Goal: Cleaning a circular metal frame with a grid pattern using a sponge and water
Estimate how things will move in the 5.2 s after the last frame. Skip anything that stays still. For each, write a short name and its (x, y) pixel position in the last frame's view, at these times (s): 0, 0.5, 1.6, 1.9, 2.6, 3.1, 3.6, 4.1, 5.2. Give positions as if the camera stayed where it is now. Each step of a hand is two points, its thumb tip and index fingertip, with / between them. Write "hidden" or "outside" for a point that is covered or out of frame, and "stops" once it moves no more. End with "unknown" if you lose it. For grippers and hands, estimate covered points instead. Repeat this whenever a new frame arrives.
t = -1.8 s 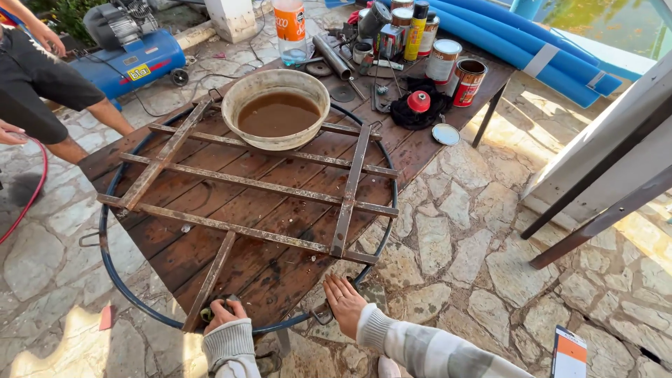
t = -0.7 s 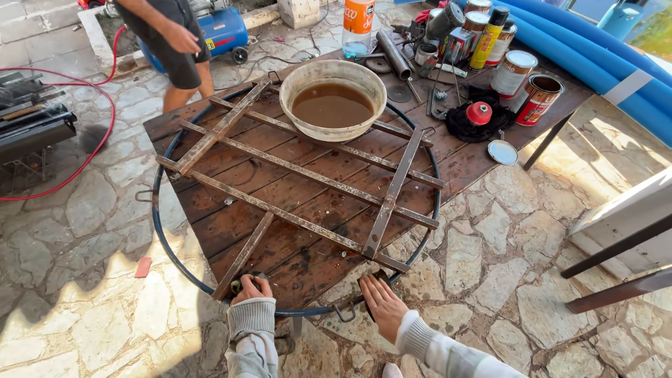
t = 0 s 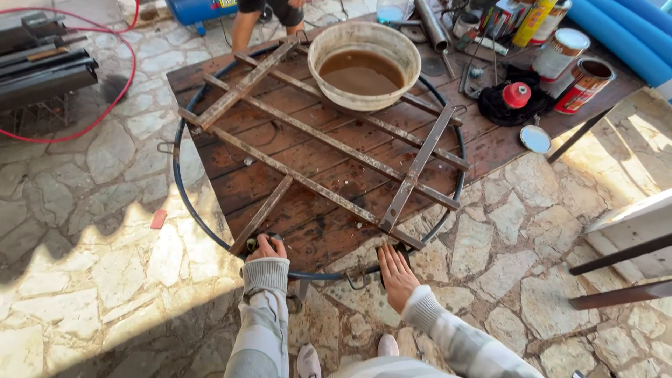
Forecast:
black sanding pad: (393, 259) (389, 272) (395, 264) (397, 261) (386, 271) (382, 273) (380, 274) (380, 278) (378, 280)
right hand: (403, 286)/(376, 255) (396, 305)/(375, 265) (394, 298)/(380, 259) (394, 300)/(378, 259) (387, 300)/(376, 263) (384, 305)/(374, 268) (382, 304)/(366, 269) (382, 309)/(366, 272) (375, 303)/(368, 273)

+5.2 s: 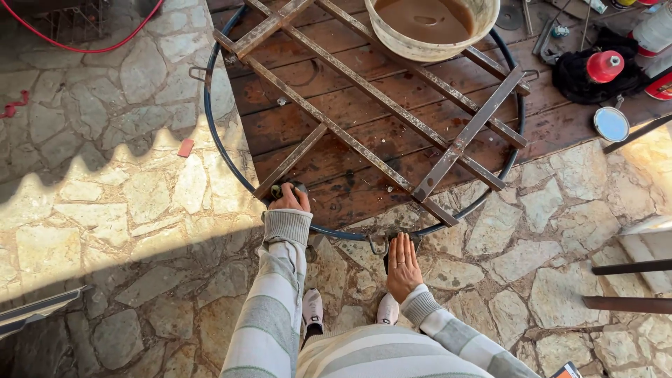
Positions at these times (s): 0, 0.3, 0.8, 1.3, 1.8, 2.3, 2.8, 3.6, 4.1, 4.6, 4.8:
black sanding pad: (400, 245) (400, 246) (419, 282) (405, 239) (401, 227) (404, 237) (411, 252) (410, 240) (409, 237) (409, 228) (402, 240)
right hand: (392, 265)/(391, 236) (394, 266)/(393, 236) (425, 275)/(436, 274) (421, 223)/(415, 229) (420, 218)/(418, 223) (422, 217)/(421, 230) (418, 240)/(427, 241) (418, 223)/(424, 225) (418, 219)/(437, 227) (418, 219)/(427, 223) (405, 225)/(413, 228)

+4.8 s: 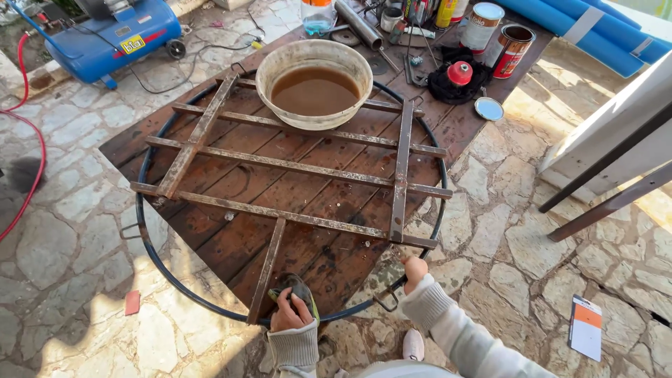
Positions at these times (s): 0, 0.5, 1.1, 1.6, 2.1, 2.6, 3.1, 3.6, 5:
black sanding pad: (403, 278) (402, 277) (395, 278) (401, 281) (442, 288) (403, 266) (406, 276) (402, 270) (411, 275)
right hand: (399, 263)/(405, 261) (401, 263)/(402, 259) (394, 266)/(400, 267) (400, 265)/(399, 262) (447, 272)/(439, 270) (421, 298)/(389, 269) (423, 306)/(391, 275) (419, 300)/(391, 268) (429, 296)/(398, 271)

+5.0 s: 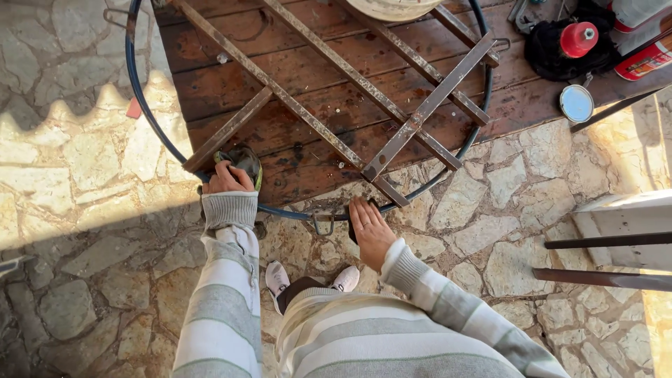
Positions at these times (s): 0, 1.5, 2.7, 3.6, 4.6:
black sanding pad: (362, 216) (360, 219) (426, 249) (447, 76) outside
left hand: (230, 169)/(230, 167) (231, 170)/(234, 168) (232, 171)/(233, 172) (236, 172)/(235, 173) (244, 172)/(231, 173)
right hand: (366, 244)/(353, 205) (361, 245)/(349, 206) (426, 255)/(418, 222) (461, 70)/(446, 62) outside

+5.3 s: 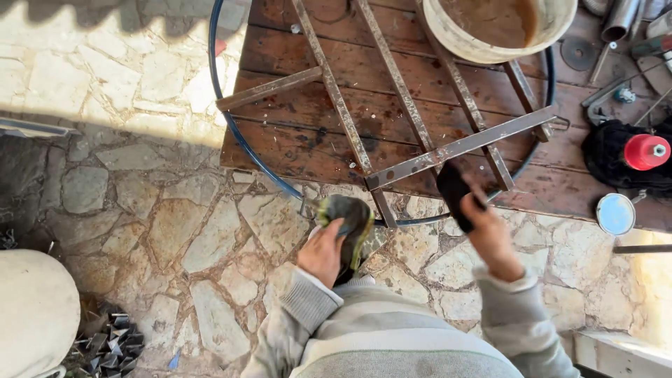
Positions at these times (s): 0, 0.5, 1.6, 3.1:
black sanding pad: (460, 194) (417, 215) (418, 216) (424, 218)
dirty yellow-green sponge: (344, 226) (358, 203) (360, 210) (361, 209)
left hand: (342, 236)/(339, 220) (358, 238)/(361, 201) (366, 234)/(358, 205) (372, 227)/(359, 206)
right hand: (458, 195)/(458, 170) (403, 256)/(414, 211) (385, 241)/(421, 208) (416, 254)/(417, 206)

